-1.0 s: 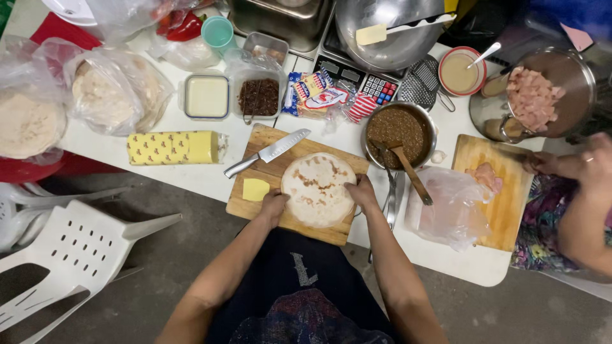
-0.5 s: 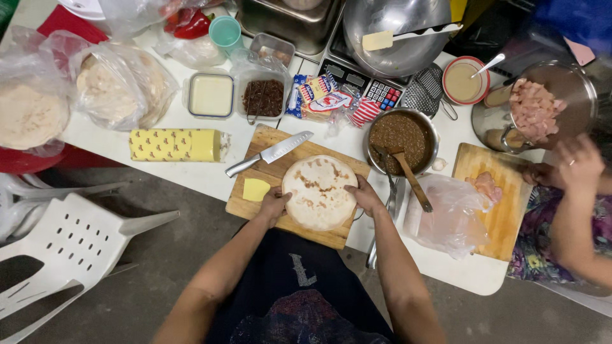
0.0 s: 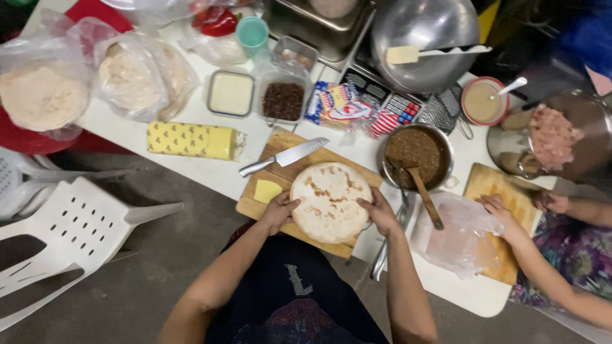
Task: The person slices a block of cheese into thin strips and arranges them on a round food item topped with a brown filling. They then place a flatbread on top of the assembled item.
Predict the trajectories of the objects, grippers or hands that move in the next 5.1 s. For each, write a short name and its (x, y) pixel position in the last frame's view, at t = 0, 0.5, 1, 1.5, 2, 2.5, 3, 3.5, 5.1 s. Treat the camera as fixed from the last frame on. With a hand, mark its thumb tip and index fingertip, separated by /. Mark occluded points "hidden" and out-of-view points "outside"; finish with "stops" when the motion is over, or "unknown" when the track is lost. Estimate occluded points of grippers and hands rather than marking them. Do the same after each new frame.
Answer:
round filled flatbread with brown spots: (331, 202) (259, 180) (119, 121) (132, 93) (139, 87) (140, 91) (132, 69) stops
clear plastic flatbread bag: (143, 78) (143, 78) (143, 78) (143, 78) (143, 78) (151, 56) (143, 84) (143, 89) (125, 78)
left hand: (299, 200)/(300, 192) (235, 183)/(242, 175) (103, 126)/(113, 121) (122, 87)/(133, 85) (139, 71)/(143, 65) (130, 56)/(136, 56) (93, 111)/(101, 113) (80, 105)/(86, 108) (116, 118)/(125, 102)
right hand: (357, 198)/(361, 189) (308, 176)/(311, 165) (169, 117)/(178, 108) (179, 112)/(189, 107) (180, 120)/(195, 123) (169, 132)/(184, 135) (162, 116)/(169, 117) (167, 109)/(179, 110) unknown

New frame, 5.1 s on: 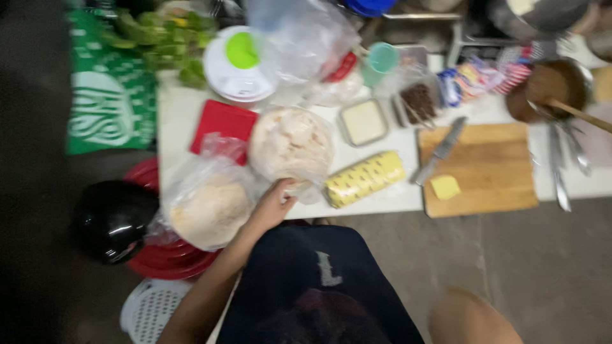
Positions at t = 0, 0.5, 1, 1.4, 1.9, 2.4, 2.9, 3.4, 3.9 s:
clear plastic flatbread bag: (291, 158) (292, 159) (289, 163) (298, 161) (291, 166) (292, 169) (291, 166) (301, 162) (311, 159)
left hand: (295, 196)/(293, 178) (321, 196)/(312, 185) (296, 234)/(290, 228) (297, 242)/(294, 236) (297, 240)/(293, 238) (299, 239)/(292, 235) (292, 227)/(285, 216) (319, 224)/(317, 215) (320, 208)/(315, 201)

